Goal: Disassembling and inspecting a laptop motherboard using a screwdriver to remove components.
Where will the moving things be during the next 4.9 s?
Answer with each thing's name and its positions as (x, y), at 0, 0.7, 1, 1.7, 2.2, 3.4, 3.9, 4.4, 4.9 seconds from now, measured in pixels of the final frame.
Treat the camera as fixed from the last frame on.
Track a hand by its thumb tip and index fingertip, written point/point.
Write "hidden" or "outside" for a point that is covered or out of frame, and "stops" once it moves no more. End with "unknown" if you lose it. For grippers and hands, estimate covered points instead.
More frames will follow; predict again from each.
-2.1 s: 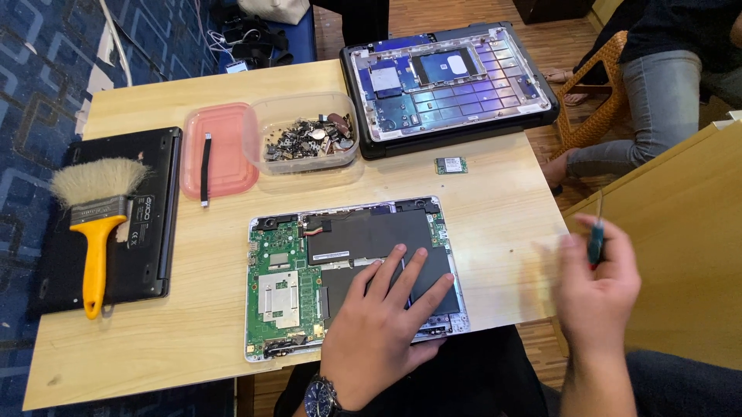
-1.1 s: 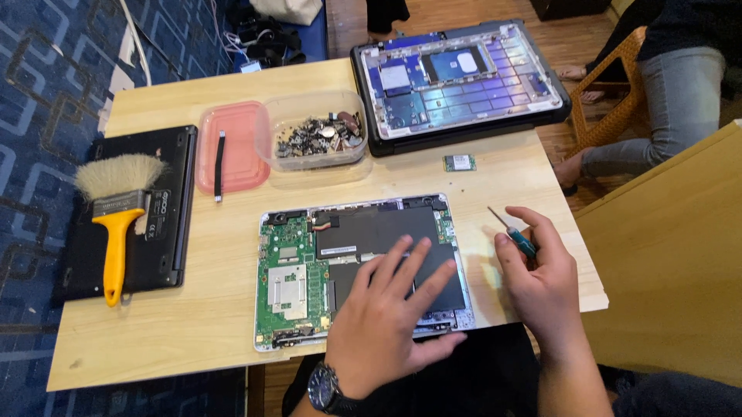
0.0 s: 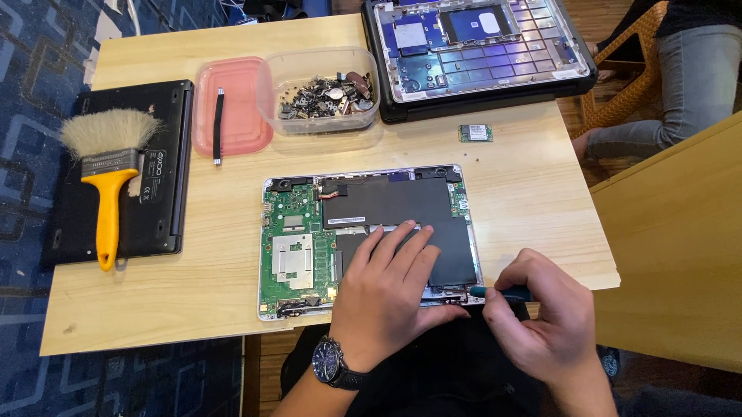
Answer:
small teal screwdriver with red cap: (487, 292) hidden hidden hidden hidden (571, 217) (559, 226) (564, 223) (533, 229)
left hand: (466, 311)/(432, 253) (448, 323)/(423, 254) (321, 305)/(271, 246) (311, 284)/(284, 246) (306, 281)/(284, 250) (430, 308)/(438, 299) (440, 287)/(419, 306) (375, 150)/(368, 153) (370, 151)/(359, 161)
right hand: (491, 285)/(501, 295) (433, 278)/(478, 287) (452, 289)/(434, 270) (459, 297)/(414, 271) (477, 314)/(413, 272) (561, 209)/(580, 195) (556, 218)/(573, 203) (560, 214)/(579, 201) (508, 221)/(536, 231)

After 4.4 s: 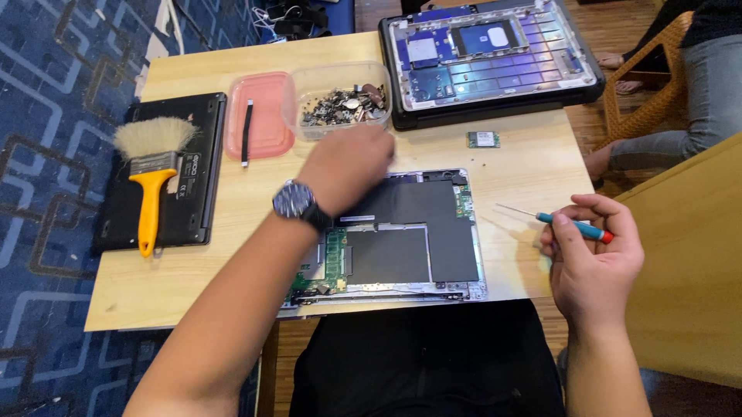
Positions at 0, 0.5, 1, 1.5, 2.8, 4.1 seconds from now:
small teal screwdriver with red cap: (563, 224) (531, 228) (516, 222) (477, 213) (494, 202) (573, 214)
left hand: (385, 154)/(379, 156) (381, 154)/(371, 164) (381, 157)/(380, 162) (382, 159)/(380, 162) (383, 159)/(381, 161) (474, 159)/(456, 163)
right hand: (560, 214)/(578, 202) (508, 220)/(534, 229) (498, 221)/(514, 222) (475, 206)/(489, 200) (487, 221)/(466, 176) (570, 202)/(587, 190)

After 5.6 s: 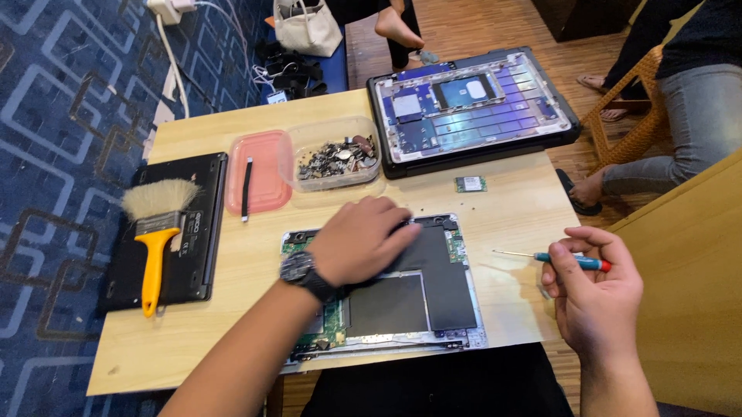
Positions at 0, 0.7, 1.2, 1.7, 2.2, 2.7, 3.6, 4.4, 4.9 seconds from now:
small teal screwdriver with red cap: (559, 259) (561, 259) (531, 204) (499, 219) (491, 212) (463, 198) (457, 203) (433, 195) (412, 220)
left hand: (417, 227)/(409, 225) (445, 221)/(421, 228) (336, 200)/(339, 204) (352, 208)/(350, 211) (356, 214)/(354, 213) (356, 218)/(356, 209) (359, 218)/(359, 211) (343, 230)/(340, 217) (343, 215)/(344, 215)
right hand: (557, 247)/(571, 233) (557, 250)/(574, 237) (497, 202)/(526, 173) (479, 215)/(499, 221) (467, 210)/(485, 213) (451, 191)/(463, 182) (440, 200)/(455, 188) (401, 188)/(425, 193) (381, 215)/(409, 221)

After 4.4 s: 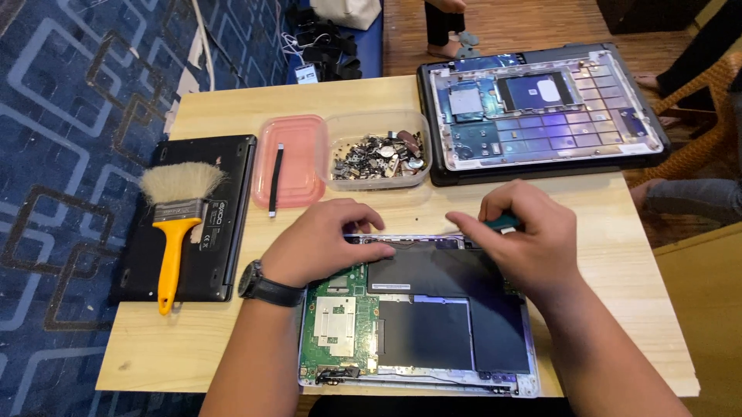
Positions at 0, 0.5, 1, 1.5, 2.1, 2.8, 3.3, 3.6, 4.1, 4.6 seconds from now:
small teal screwdriver with red cap: (499, 224) (472, 252) (448, 272) (450, 273) (430, 287) (409, 303) (418, 305) (426, 310) (438, 316) (442, 311)
left hand: (385, 249)/(381, 231) (384, 228)/(383, 227) (381, 229)/(382, 224) (379, 229)/(382, 224) (378, 230)/(381, 226) (385, 231)/(376, 231) (386, 252)/(391, 239) (408, 322)/(410, 303) (412, 307)/(411, 304) (407, 310)/(404, 305)
right hand: (459, 210)/(490, 220) (435, 240)/(469, 252) (416, 261)/(443, 275) (421, 259)/(449, 276) (401, 297)/(401, 296) (410, 294)/(408, 280) (442, 329)/(378, 268) (449, 338)/(399, 269) (441, 310)/(418, 268) (426, 318)/(427, 266)

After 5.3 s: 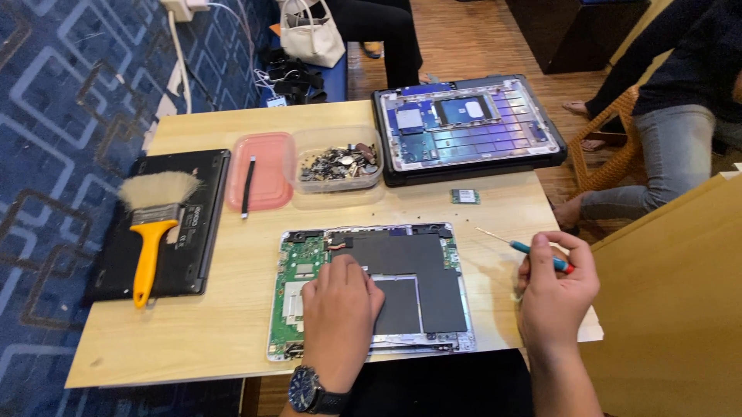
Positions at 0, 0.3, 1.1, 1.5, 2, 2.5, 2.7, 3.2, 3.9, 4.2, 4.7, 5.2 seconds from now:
small teal screwdriver with red cap: (531, 250) (527, 253) (539, 250) (532, 251) (522, 248) (512, 252) (512, 255) (505, 271) (377, 187) (362, 207) (357, 208) hidden
left hand: (371, 283)/(364, 285) (359, 280)/(348, 286) (376, 210)/(380, 203) (348, 166)/(349, 164) (336, 183)/(337, 189) (341, 190)/(339, 197) (339, 189)/(337, 195) (329, 182)/(328, 192) (316, 200)/(300, 210) (311, 215)/(307, 223) (310, 220)/(311, 225) (308, 221)/(309, 225)
right hand: (539, 236)/(543, 238) (535, 240)/(538, 241) (547, 235)/(553, 240) (540, 234)/(546, 239) (529, 232)/(534, 239) (514, 242)/(525, 233) (512, 250)/(528, 232) (481, 257)/(511, 263) (363, 180)/(369, 181) (347, 205)/(353, 197) (343, 207)/(346, 200) (312, 202)/(323, 202)

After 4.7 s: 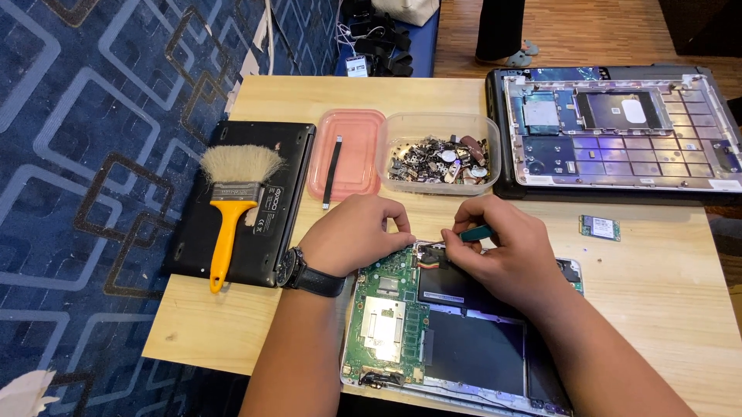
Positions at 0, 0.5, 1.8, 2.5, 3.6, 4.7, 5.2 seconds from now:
small teal screwdriver with red cap: (468, 235) hidden hidden hidden (607, 231) (634, 235) (637, 229)
left hand: (406, 237)/(403, 239) (401, 236)/(399, 239) (408, 256)/(411, 237) (416, 251)/(405, 252) (427, 225)/(432, 221) (449, 227)/(447, 215) (488, 320)/(500, 256)
right hand: (449, 229)/(457, 223) (414, 219)/(425, 220) (400, 231)/(427, 220) (405, 233)/(436, 225) (596, 211)/(590, 209) (627, 223)/(611, 214) (638, 210)/(620, 206)

